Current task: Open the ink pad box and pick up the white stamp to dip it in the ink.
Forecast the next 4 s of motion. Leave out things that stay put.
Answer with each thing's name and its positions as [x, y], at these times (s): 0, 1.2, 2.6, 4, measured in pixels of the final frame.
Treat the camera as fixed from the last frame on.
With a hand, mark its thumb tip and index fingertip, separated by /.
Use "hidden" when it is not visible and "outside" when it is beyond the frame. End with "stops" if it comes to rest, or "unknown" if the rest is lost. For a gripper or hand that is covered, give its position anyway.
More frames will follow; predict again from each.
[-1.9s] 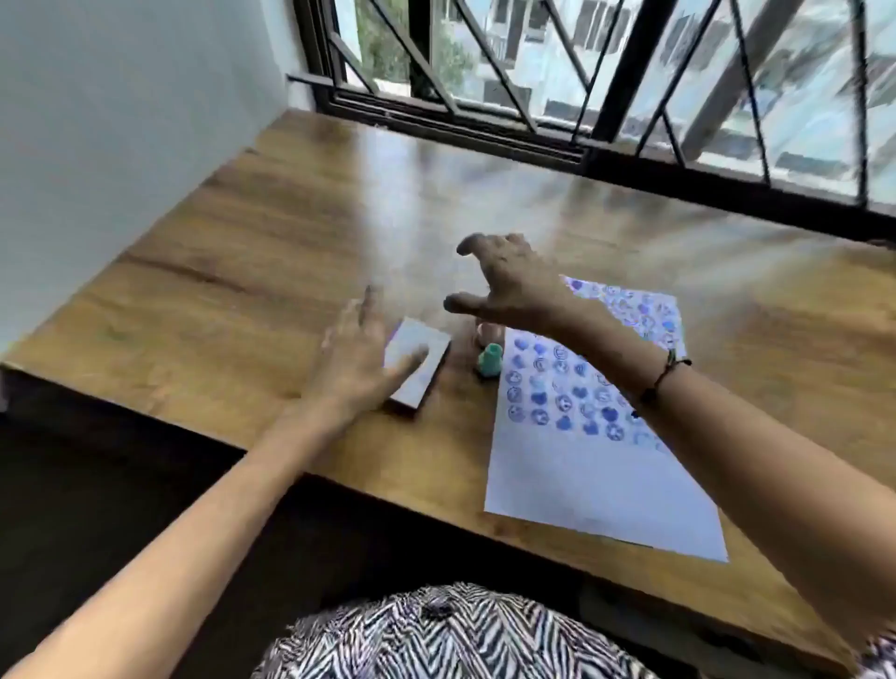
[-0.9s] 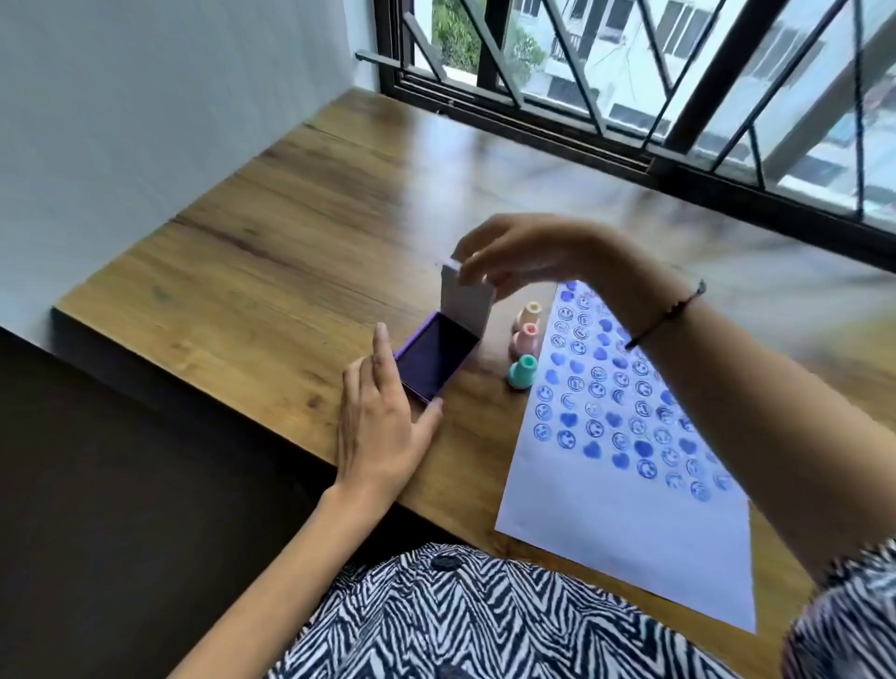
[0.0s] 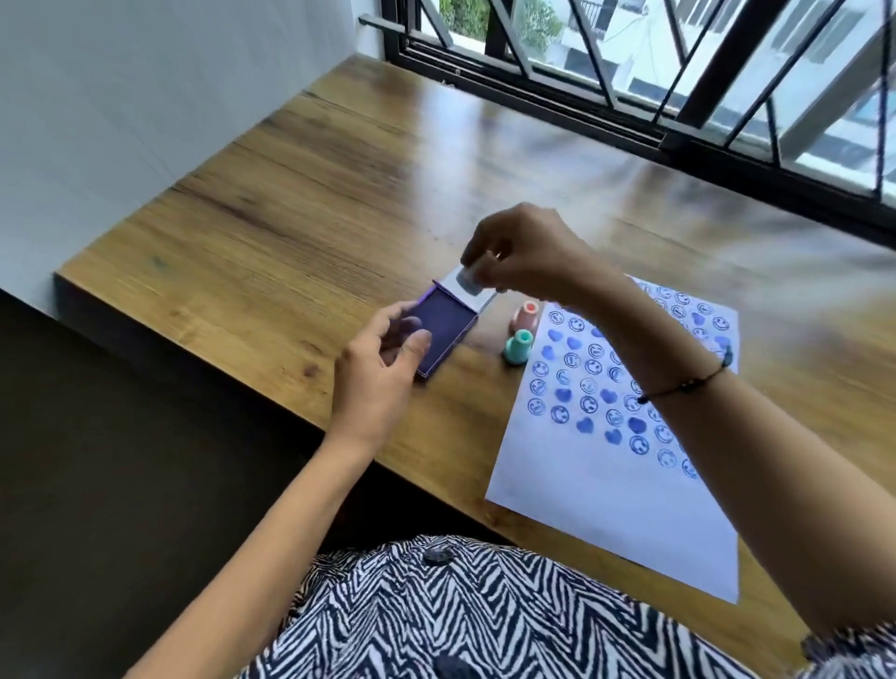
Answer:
white stamp: [476, 273] hidden hidden [569, 413]
white stamp cap: hidden [385, 338] [378, 344] [525, 456]
left hand: [428, 332]/[429, 301] [392, 339]/[395, 337] [382, 342]/[396, 352] [526, 473]/[530, 449]
right hand: [475, 277]/[467, 268] [445, 308]/[430, 301] [420, 339]/[412, 333] [552, 415]/[555, 401]

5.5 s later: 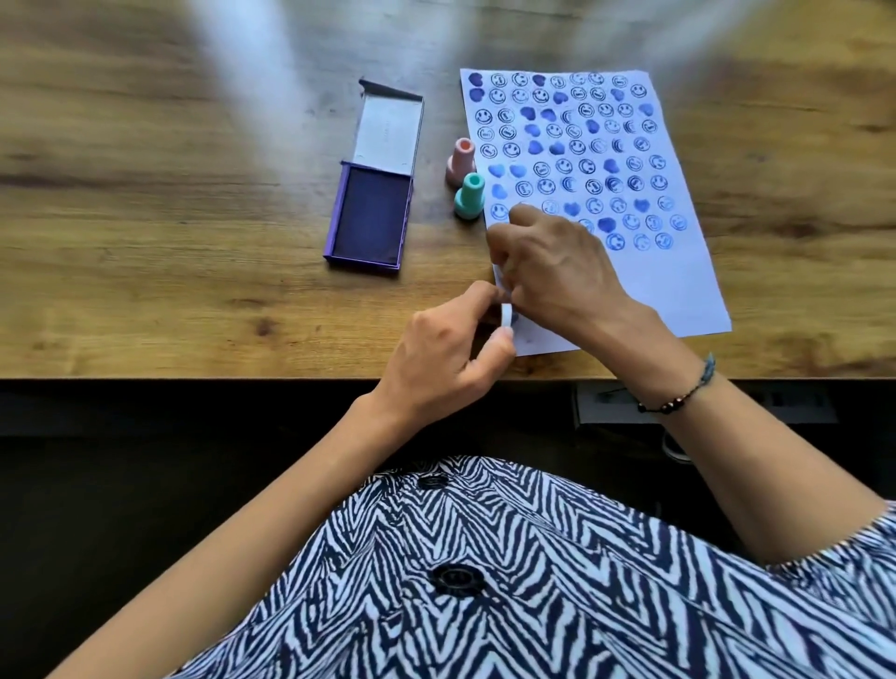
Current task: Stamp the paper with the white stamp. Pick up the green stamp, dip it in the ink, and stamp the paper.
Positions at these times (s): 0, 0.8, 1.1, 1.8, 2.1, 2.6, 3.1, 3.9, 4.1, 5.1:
white stamp: hidden [579, 274] [536, 287] [477, 299] stops
green stamp: [469, 196] [469, 196] [469, 196] [469, 196] [468, 193] [383, 234] [368, 198] [378, 197] [384, 214] [373, 220]
white stamp cap: [507, 315] [510, 302] [504, 291] hidden hidden hidden hidden hidden hidden hidden
left hand: [510, 322]/[508, 301] [515, 315]/[510, 291] [510, 306]/[506, 282] [428, 274]/[431, 234] [415, 260]/[420, 226] [355, 247]/[367, 243] [354, 264]/[359, 253] [353, 261]/[353, 256] stops
right hand: [500, 268]/[504, 253] [555, 274]/[569, 262] [519, 296]/[528, 279] [468, 294]/[469, 278] [463, 189]/[470, 161] [393, 233]/[378, 223] [370, 171]/[357, 173] [385, 182]/[367, 180] [388, 194]/[372, 195] [379, 210]/[356, 208]

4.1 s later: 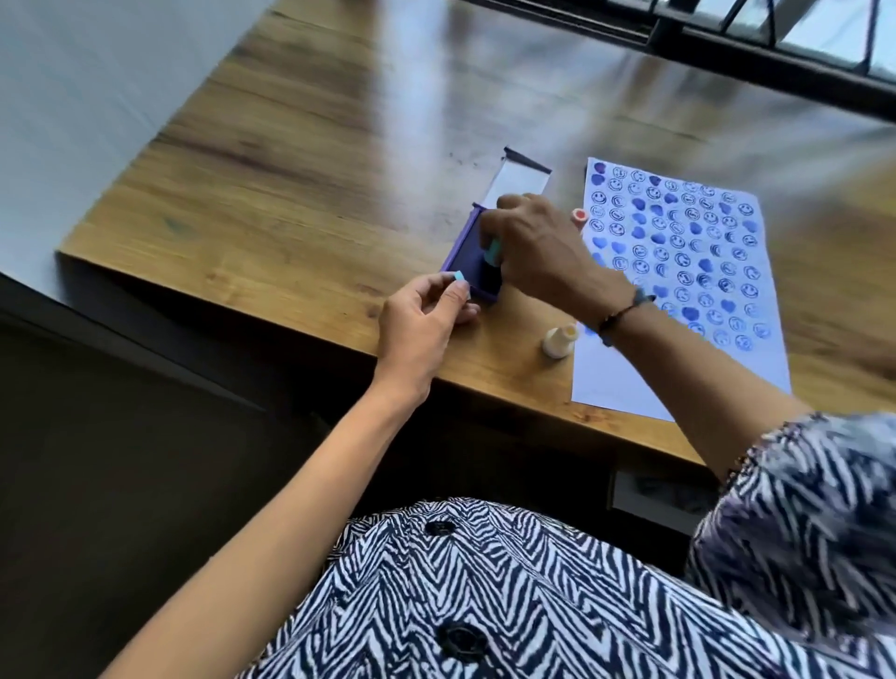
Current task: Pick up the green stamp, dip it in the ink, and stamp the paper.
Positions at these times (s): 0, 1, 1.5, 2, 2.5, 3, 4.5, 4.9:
green stamp: [493, 252] [484, 254] [629, 267] [631, 324] [614, 327] [614, 327] [617, 319] [596, 313]
green stamp cap: [459, 279] [457, 278] [549, 321] [634, 404] [616, 414] [619, 413] [581, 314] [562, 312]
left hand: [462, 282]/[466, 277] [460, 284]/[463, 278] [557, 334]/[554, 308] [636, 409]/[597, 402] [633, 412]/[603, 389] [635, 414]/[599, 393] [584, 316]/[601, 308] [566, 314]/[574, 310]
right hand: [505, 236]/[491, 234] [495, 246]/[476, 240] [615, 274]/[611, 258] [630, 330]/[620, 311] [629, 324]/[619, 312] [633, 322]/[616, 311] [594, 317]/[605, 307] [580, 310]/[586, 295]

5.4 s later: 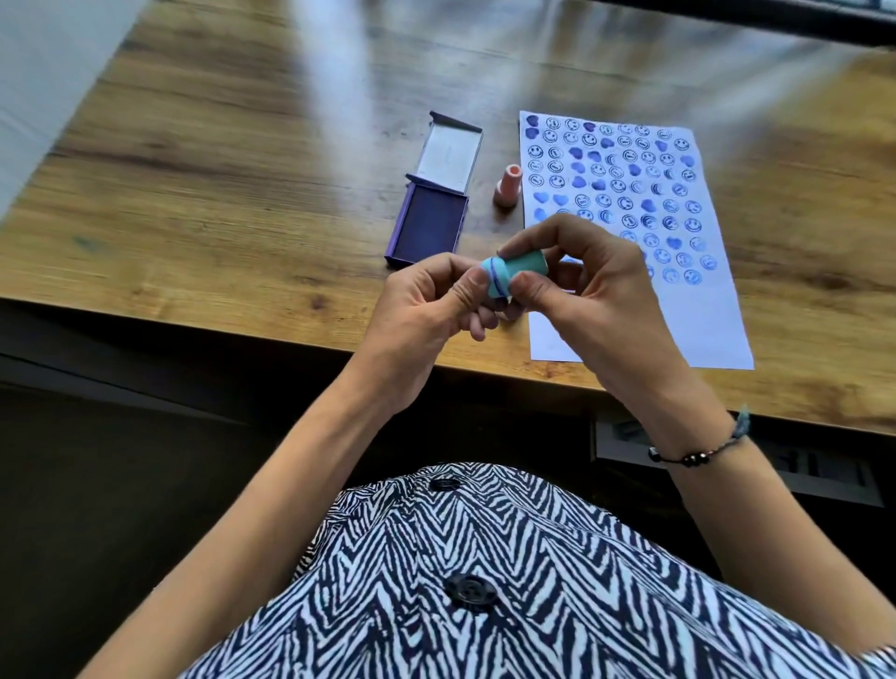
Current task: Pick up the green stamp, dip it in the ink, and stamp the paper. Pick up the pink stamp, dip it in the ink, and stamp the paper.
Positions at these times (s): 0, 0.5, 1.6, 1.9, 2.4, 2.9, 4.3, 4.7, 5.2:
pink stamp: [508, 186] [508, 186] [448, 212] [442, 193] hidden hidden [432, 235] [494, 205] [606, 273]
pink stamp cap: hidden hidden [426, 213] [407, 216] [431, 253] [428, 251] [427, 265] [446, 263] hidden
left hand: [489, 274]/[502, 282] [485, 262]/[502, 269] [433, 218]/[437, 201] [409, 216]/[416, 213] [432, 252]/[430, 243] [427, 255]/[427, 245] [429, 266]/[423, 250] [453, 271]/[448, 248] [606, 340]/[593, 340]
right hand: [505, 275]/[501, 256] [505, 264]/[496, 247] [431, 212]/[435, 203] [439, 192]/[432, 190] [428, 189]/[417, 191] [439, 194]/[427, 194] [434, 224]/[413, 231] [485, 211]/[476, 200] [604, 270]/[593, 262]

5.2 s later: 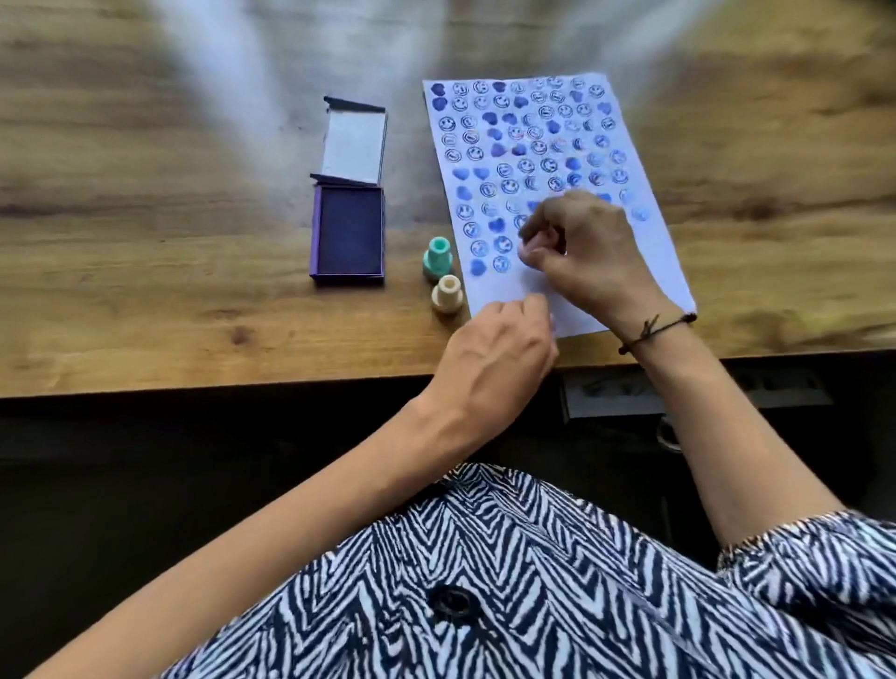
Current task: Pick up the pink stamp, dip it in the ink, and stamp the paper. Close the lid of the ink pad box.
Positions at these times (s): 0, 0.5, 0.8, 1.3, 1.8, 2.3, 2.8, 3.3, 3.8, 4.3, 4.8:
grey ink pad lid: [353, 143] [353, 143] [353, 143] [353, 143] [353, 143] [353, 143] [353, 143] [353, 143] [363, 93] [316, 98] [357, 238]
pink stamp: [539, 245] [523, 257] [522, 257] [523, 259] [614, 248] [554, 281] [477, 218] [424, 182] [432, 176] stops
pink stamp cap: hidden hidden hidden hidden [544, 323] [521, 275] [458, 221] hidden hidden hidden hidden
left hand: [547, 319]/[535, 321] [551, 318]/[532, 320] [551, 313]/[529, 318] [552, 317]/[528, 322] [553, 310]/[530, 306] [527, 279]/[538, 262] [466, 217]/[471, 207] [371, 148]/[330, 133] [389, 104]/[320, 64] [361, 114]/[249, 42] [268, 262]/[229, 182]
right hand: [536, 243]/[524, 236] [530, 241]/[523, 240] [533, 243]/[525, 243] [536, 249]/[523, 250] [596, 246]/[595, 230] [528, 269]/[542, 257] [456, 216]/[467, 208] [426, 176]/[420, 161] [400, 23]/[418, 40] [303, 52]/[272, 95] [369, 281]/[330, 208]

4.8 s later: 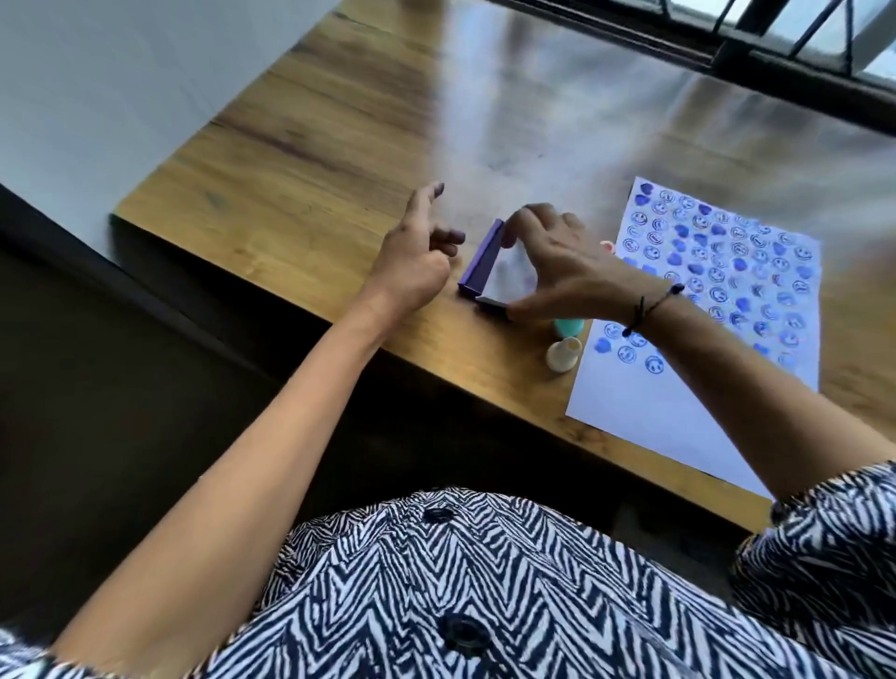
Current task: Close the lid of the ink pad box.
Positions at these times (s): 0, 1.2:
right hand: [503, 309]/[503, 239] [496, 300]/[509, 221]

